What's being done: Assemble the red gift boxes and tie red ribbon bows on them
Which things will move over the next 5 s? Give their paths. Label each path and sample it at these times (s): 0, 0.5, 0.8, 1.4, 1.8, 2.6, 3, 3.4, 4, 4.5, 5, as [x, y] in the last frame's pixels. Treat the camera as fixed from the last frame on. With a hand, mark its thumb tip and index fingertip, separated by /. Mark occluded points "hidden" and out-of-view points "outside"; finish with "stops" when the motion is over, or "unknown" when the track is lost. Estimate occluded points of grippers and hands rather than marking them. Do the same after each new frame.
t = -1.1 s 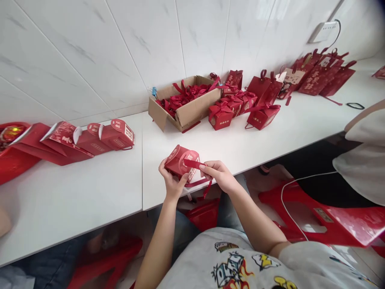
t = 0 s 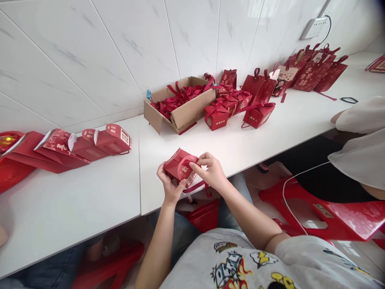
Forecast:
small red gift box with cord handle: [180, 167] [183, 171] [182, 173] [182, 172] [182, 173] [184, 172] [183, 169] [179, 176] [179, 176] [182, 167] [161, 145]
red satin ribbon: [194, 165] [196, 173] [194, 173] [191, 171] [191, 171] [179, 164] [187, 179] [168, 157] [157, 157] [160, 153] [149, 133]
left hand: [186, 179]/[165, 163] [188, 184]/[167, 166] [186, 185]/[170, 163] [186, 185]/[169, 162] [187, 186]/[169, 162] [188, 185]/[170, 162] [189, 185]/[166, 166] [163, 148]/[172, 142] [95, 117]/[133, 131] [102, 99]/[135, 122] [122, 91]/[146, 109]
right hand: [191, 164]/[195, 173] [187, 167]/[184, 163] [187, 166]/[181, 165] [183, 162]/[179, 161] [181, 158]/[176, 155] [190, 146]/[181, 139] [247, 180]/[217, 167] [183, 167]/[164, 143] [199, 183]/[210, 189] [180, 102]/[177, 111] [170, 82]/[172, 99]

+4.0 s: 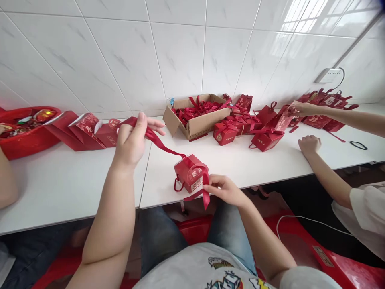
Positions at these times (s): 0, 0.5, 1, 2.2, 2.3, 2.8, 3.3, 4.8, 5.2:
small red gift box with cord handle: [191, 173] [197, 166] [184, 143] [180, 128] [176, 125] [177, 123] [177, 124] [181, 129] [180, 127]
red satin ribbon: [176, 153] [179, 150] [175, 131] [175, 127] [174, 125] [175, 122] [175, 123] [180, 126] [178, 124]
left hand: [144, 111]/[163, 127] [151, 99]/[165, 120] [165, 96]/[176, 113] unknown
right hand: [203, 186]/[212, 194] [208, 113]/[202, 119] [203, 97]/[201, 109] [195, 100]/[195, 94] [196, 101]/[196, 93] [189, 105]/[186, 94] [196, 102]/[193, 91] [196, 102]/[193, 96] [198, 102]/[194, 94]

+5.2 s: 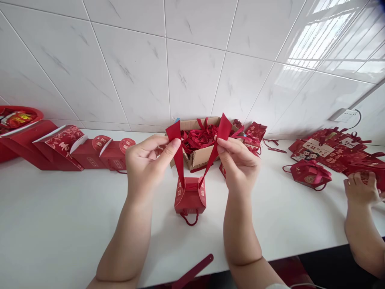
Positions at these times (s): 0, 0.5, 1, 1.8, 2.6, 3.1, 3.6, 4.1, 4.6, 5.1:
small red gift box with cord handle: [190, 196] [184, 201] [184, 208] stops
red satin ribbon: [188, 185] [189, 183] [190, 183] [187, 170] [198, 172] [197, 175] [195, 181] [197, 174] [192, 166] [191, 176]
left hand: [181, 143]/[174, 153] [190, 158]/[185, 156] [204, 173]/[200, 170] [198, 163]/[181, 136] [199, 167]/[196, 175] [190, 171]/[200, 174] [189, 172]/[184, 165] [189, 168]/[191, 148] [186, 160]/[190, 148] [164, 165]/[168, 157]
right hand: [220, 149]/[219, 141] [215, 160]/[214, 155] [197, 172]/[205, 147] [185, 176]/[186, 180] [201, 161]/[191, 169] [205, 157]/[204, 172] [201, 169]/[199, 181] [198, 172]/[196, 180] [200, 163]/[191, 166] [224, 169]/[219, 176]

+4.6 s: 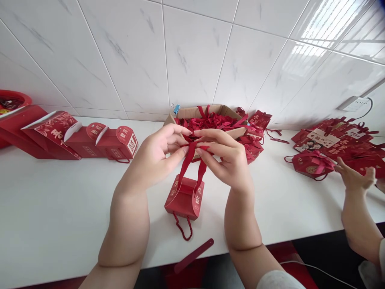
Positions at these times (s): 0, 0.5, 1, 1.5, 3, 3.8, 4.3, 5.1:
small red gift box with cord handle: [185, 198] [185, 198] [188, 195] [188, 193] [184, 190] [185, 185] stops
red satin ribbon: [193, 154] [192, 164] [188, 180] [192, 179] [190, 176] [188, 173] stops
left hand: [187, 147]/[192, 134] [162, 153]/[167, 144] unknown
right hand: [203, 151]/[193, 154] [229, 157]/[223, 165] [253, 176]/[250, 180] [255, 161]/[252, 148] [200, 181]/[204, 182] [206, 168]/[215, 179] [207, 168]/[216, 179] [211, 167]/[220, 177]

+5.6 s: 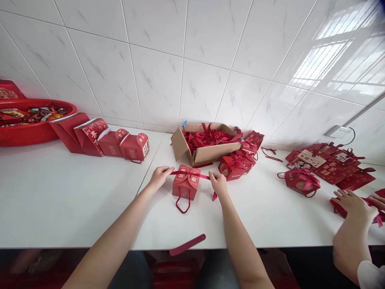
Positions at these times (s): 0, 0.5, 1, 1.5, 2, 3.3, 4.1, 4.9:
left hand: [175, 168]/[164, 175] [174, 166]/[163, 175] [173, 167]/[161, 174] [171, 168]/[159, 173] [170, 166]/[158, 173] [178, 170]/[168, 179] [182, 166]/[179, 164] [193, 162]/[190, 168]

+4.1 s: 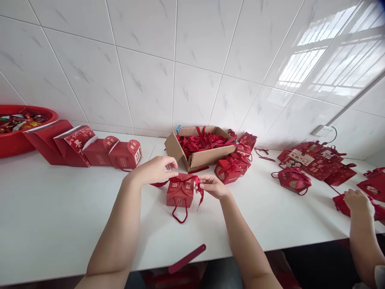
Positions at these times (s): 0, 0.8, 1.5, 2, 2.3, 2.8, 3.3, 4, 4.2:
small red gift box with cord handle: [180, 191] [180, 192] [181, 193] [184, 199] [185, 196] stops
left hand: [178, 174]/[175, 172] [189, 169]/[187, 175] [178, 182]/[176, 180] [191, 172]/[192, 174] [183, 164]/[187, 165] [186, 180]/[182, 180] [186, 177]/[187, 176] [189, 179]/[190, 174] [189, 180]/[191, 174]
right hand: [200, 186]/[194, 182] [188, 176]/[187, 175] [190, 176]/[188, 180] [190, 185]/[186, 191] [187, 180]/[188, 189] [188, 180]/[191, 173] [189, 177]/[188, 179] [190, 174]/[189, 182] [190, 174]/[190, 183]

